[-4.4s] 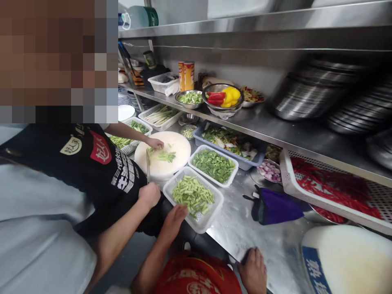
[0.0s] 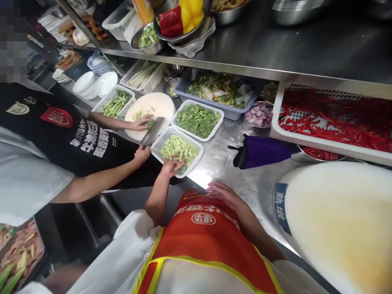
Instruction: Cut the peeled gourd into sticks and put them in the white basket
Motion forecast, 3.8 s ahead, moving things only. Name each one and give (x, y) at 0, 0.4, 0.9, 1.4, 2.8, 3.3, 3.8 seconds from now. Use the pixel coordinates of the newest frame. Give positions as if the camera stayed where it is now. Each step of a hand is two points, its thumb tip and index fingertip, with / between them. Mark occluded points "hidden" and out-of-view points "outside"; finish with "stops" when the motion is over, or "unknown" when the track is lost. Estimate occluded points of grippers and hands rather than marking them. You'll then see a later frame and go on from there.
right hand: (212, 186)/(209, 185) (216, 183)/(213, 183) (202, 176)/(200, 174) (206, 176)/(204, 179) (210, 185)/(206, 188) (211, 185)/(207, 188) unknown

